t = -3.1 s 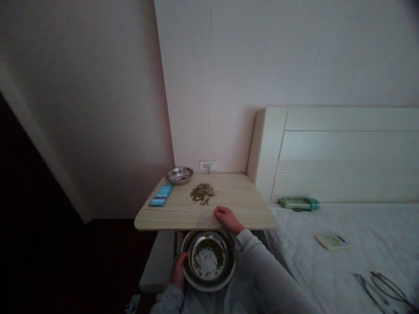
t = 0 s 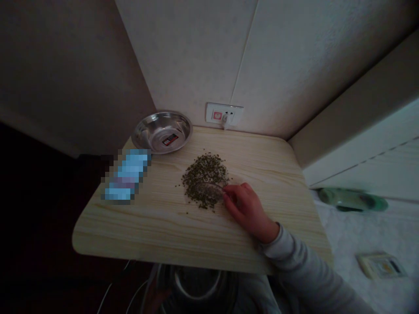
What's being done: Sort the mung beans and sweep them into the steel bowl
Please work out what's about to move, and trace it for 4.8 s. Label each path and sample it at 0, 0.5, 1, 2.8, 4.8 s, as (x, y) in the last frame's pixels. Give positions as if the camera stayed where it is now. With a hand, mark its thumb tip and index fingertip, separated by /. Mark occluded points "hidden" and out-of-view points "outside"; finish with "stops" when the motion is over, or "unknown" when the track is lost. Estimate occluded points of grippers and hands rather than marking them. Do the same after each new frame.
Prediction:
steel bowl with beans: hidden hidden (195, 287) (188, 275) hidden
clear plastic scraper: (209, 189) (207, 194) (156, 222) (144, 253) (207, 204)
right hand: (226, 199)/(222, 193) (224, 203)/(221, 196) (178, 227)/(171, 220) (171, 247)/(162, 242) (224, 211)/(219, 204)

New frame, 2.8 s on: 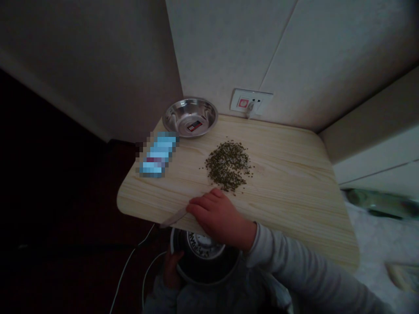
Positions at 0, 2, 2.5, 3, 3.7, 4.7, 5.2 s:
steel bowl with beans: (206, 247) hidden hidden (213, 253) (210, 255) (209, 246) (208, 244)
clear plastic scraper: (174, 218) (229, 186) (232, 184) (227, 183) (232, 205) (230, 194) (222, 188)
pile of mung beans: (228, 165) (228, 165) (228, 164) (227, 166) (226, 175) (228, 170) (228, 165)
right hand: (196, 217)/(188, 212) (245, 193)/(241, 187) (247, 192)/(241, 185) (243, 194)/(238, 187) (248, 216)/(243, 204) (241, 206)/(236, 196) (233, 197)/(229, 186)

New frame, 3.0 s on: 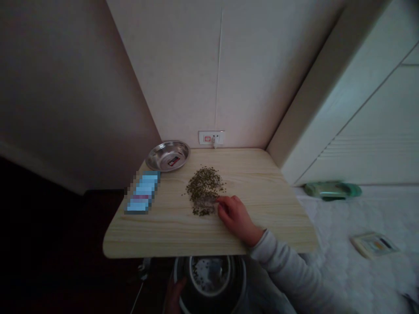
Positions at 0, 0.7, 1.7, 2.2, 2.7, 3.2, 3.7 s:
steel bowl with beans: (209, 280) (206, 281) (204, 273) (203, 271) (199, 267) (201, 264) (195, 267)
clear plastic scraper: (206, 201) (213, 219) (210, 210) (203, 207) stops
pile of mung beans: (205, 188) (204, 202) (206, 197) stops
left hand: (185, 279)/(185, 280) (184, 284)/(185, 276) (184, 278)/(184, 267) (182, 281)/(179, 266) (179, 279)/(180, 270) (190, 287)/(191, 262) (183, 291)/(181, 261)
right hand: (220, 207)/(216, 203) (226, 225)/(222, 216) (221, 218)/(216, 211) (213, 213)/(209, 205) (213, 216)/(207, 208) (215, 213)/(211, 205) (216, 213)/(211, 205)

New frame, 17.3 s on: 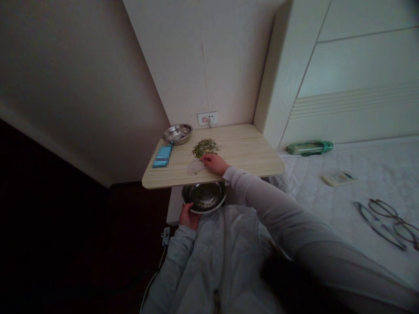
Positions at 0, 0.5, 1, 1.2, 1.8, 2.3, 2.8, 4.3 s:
right hand: (202, 161)/(200, 161) (202, 161)/(199, 160) (205, 168)/(202, 166) (205, 168)/(201, 166) (208, 168)/(204, 166) (209, 164)/(206, 161) (209, 167)/(205, 164) (208, 170)/(204, 169)

